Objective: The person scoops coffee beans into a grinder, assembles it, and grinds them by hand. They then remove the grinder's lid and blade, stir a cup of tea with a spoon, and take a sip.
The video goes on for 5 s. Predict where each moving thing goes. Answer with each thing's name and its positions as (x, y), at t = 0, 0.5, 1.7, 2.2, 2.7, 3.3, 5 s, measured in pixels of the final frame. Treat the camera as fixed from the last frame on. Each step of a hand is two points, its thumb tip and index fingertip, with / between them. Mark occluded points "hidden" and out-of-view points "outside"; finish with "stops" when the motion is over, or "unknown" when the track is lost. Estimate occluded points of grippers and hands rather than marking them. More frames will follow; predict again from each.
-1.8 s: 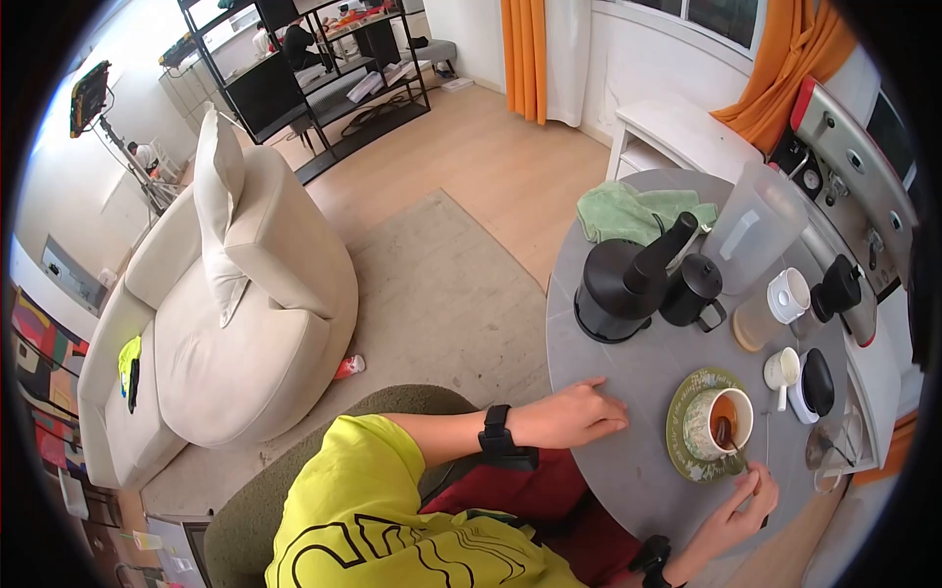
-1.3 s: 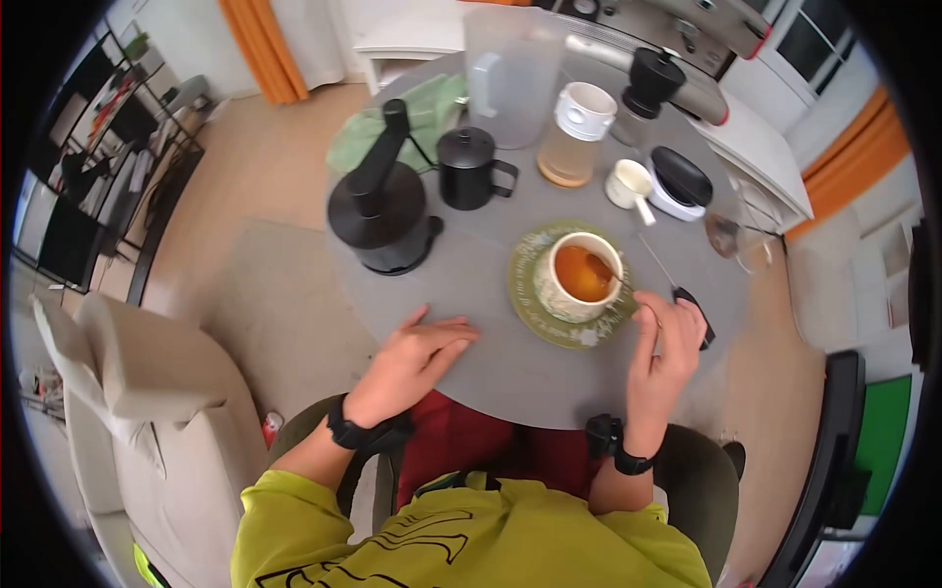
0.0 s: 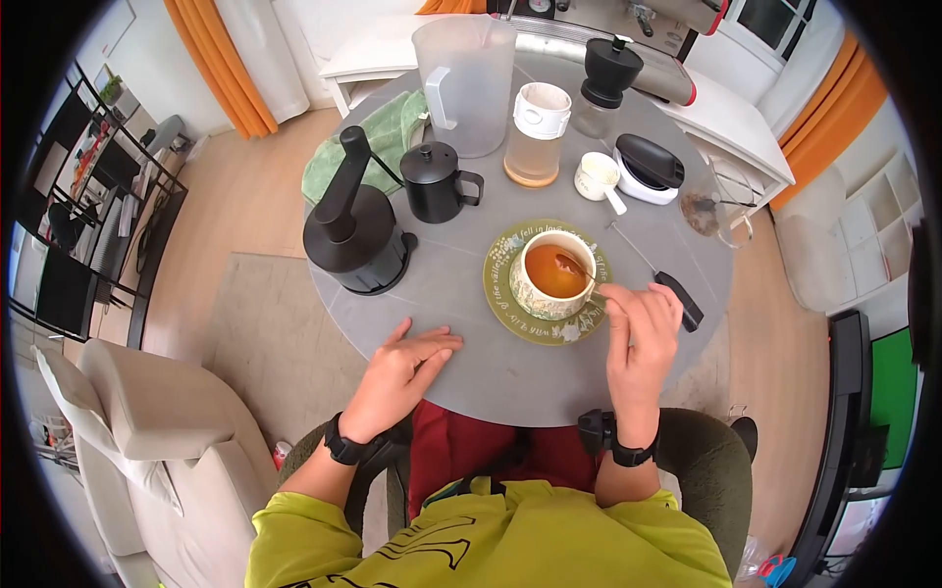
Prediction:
gold teaspoon: (586, 275) (569, 269) (567, 287) (577, 298) (597, 279) (603, 294) (604, 295)
right hand: (607, 301)/(606, 290) (593, 305)/(589, 292) (581, 315)/(578, 302) (590, 317)/(591, 308) (616, 307)/(612, 293) (634, 323)/(628, 311) (636, 321)/(630, 306)

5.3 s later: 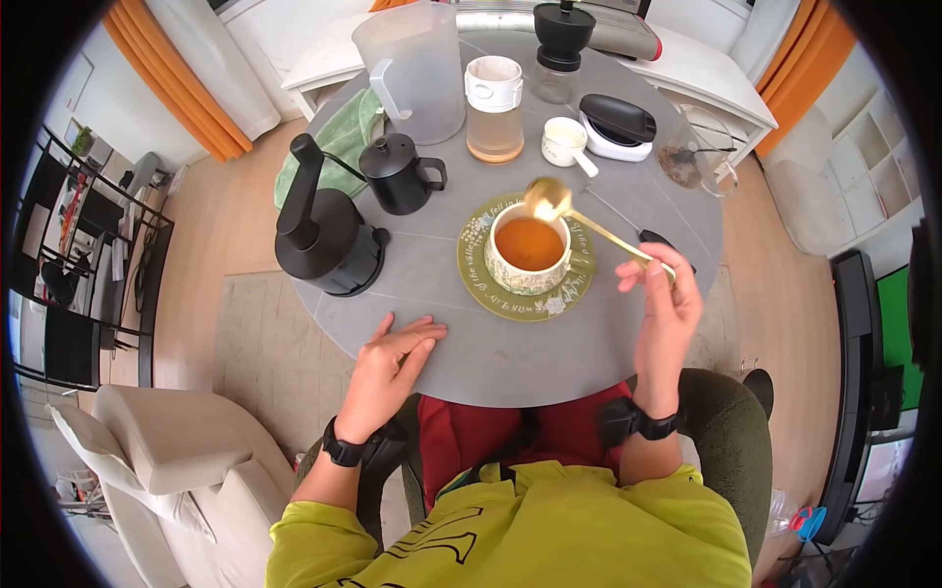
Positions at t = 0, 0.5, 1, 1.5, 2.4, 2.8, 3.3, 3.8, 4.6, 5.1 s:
gold teaspoon: (592, 225) (576, 223) (557, 211) stops
floral teacup with green handle: (528, 248) (528, 248) (528, 248) (524, 250) (523, 255) (522, 256) (527, 253) (541, 272) (550, 276) (546, 280)
right hand: (653, 262)/(642, 246) (614, 253)/(611, 242) (613, 256)/(617, 240) (578, 259)/(576, 269) (570, 251)/(581, 284) (568, 248)/(581, 285) (591, 241)/(600, 286) (638, 285)/(632, 316) (679, 283)/(641, 322) (676, 282)/(636, 321)

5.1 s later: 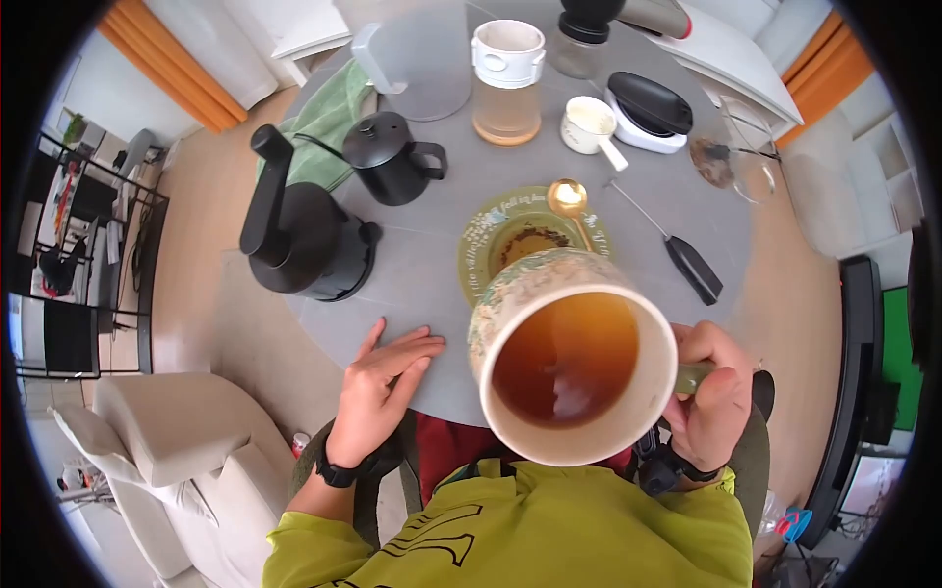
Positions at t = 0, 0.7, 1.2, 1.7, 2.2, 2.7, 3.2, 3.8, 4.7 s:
floral teacup with green handle: (571, 357) (576, 353) (577, 353) (581, 349) (565, 358) (570, 356) (571, 353) (564, 368) (573, 329)
right hand: (729, 374)/(666, 383) (731, 371)/(665, 387) (735, 370)/(665, 387) (739, 367)/(672, 389) (720, 373)/(659, 389) (726, 372)/(663, 392) (722, 368)/(664, 392) (717, 380)/(656, 401) (719, 333)/(658, 368)

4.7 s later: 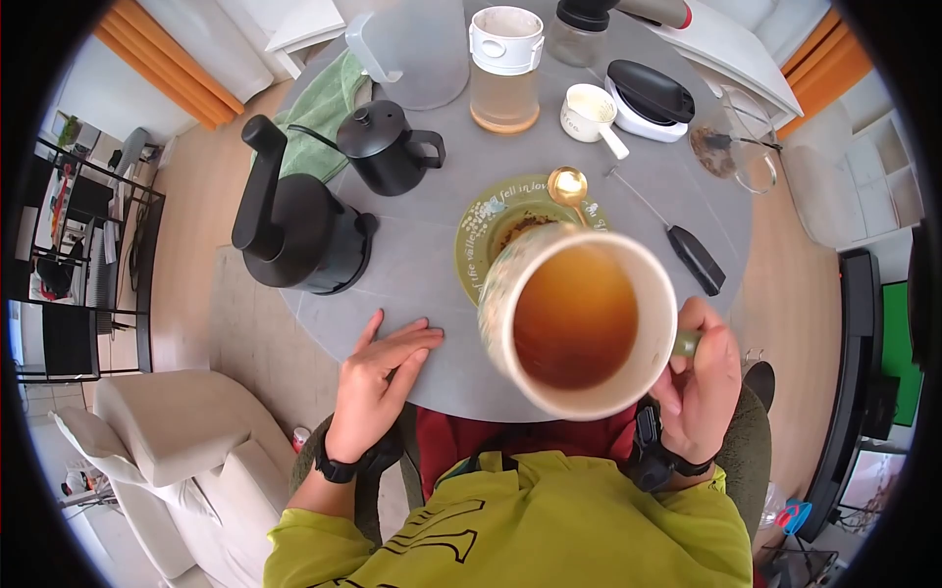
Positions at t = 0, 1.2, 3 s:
floral teacup with green handle: (577, 320) (538, 253) (541, 250)
right hand: (728, 324)/(664, 360) (618, 263)/(601, 305) (617, 292)/(628, 271)

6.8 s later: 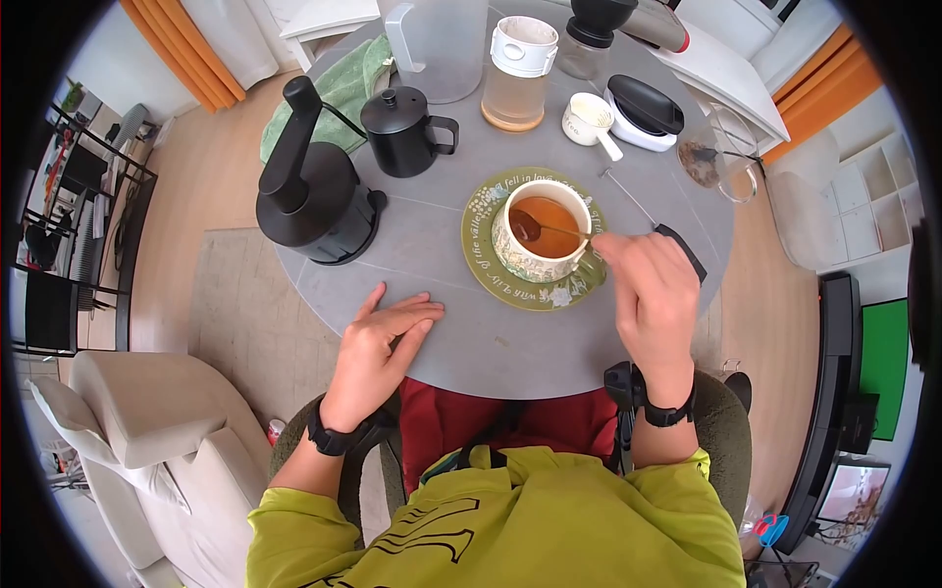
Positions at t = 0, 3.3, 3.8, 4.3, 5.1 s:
gold teaspoon: (559, 231) (580, 228) (563, 222) (560, 252) (554, 247)
right hand: (616, 266)/(603, 243) (647, 264)/(632, 240) (627, 257)/(609, 234) (624, 277)/(609, 262) (621, 279)/(607, 257)

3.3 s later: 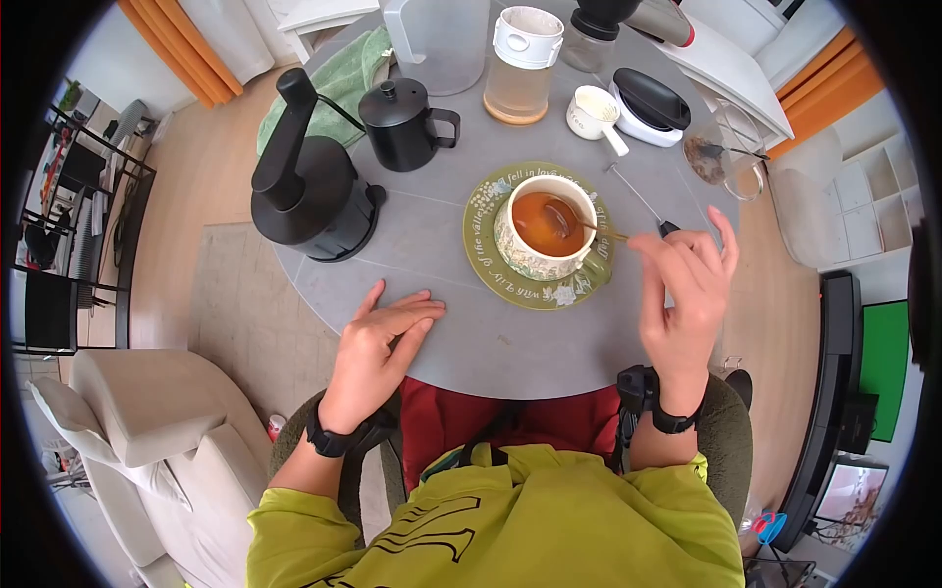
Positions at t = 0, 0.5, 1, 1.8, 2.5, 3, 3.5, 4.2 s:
gold teaspoon: (586, 226) (569, 220) (565, 251) (559, 246) (569, 250) (587, 218) (562, 227) (561, 234)
right hand: (655, 264)/(640, 240) (634, 256)/(617, 233) (631, 278)/(617, 263) (628, 279)/(614, 257) (638, 280)/(626, 258) (654, 263)/(639, 237) (628, 266)/(611, 242) (627, 271)/(610, 249)

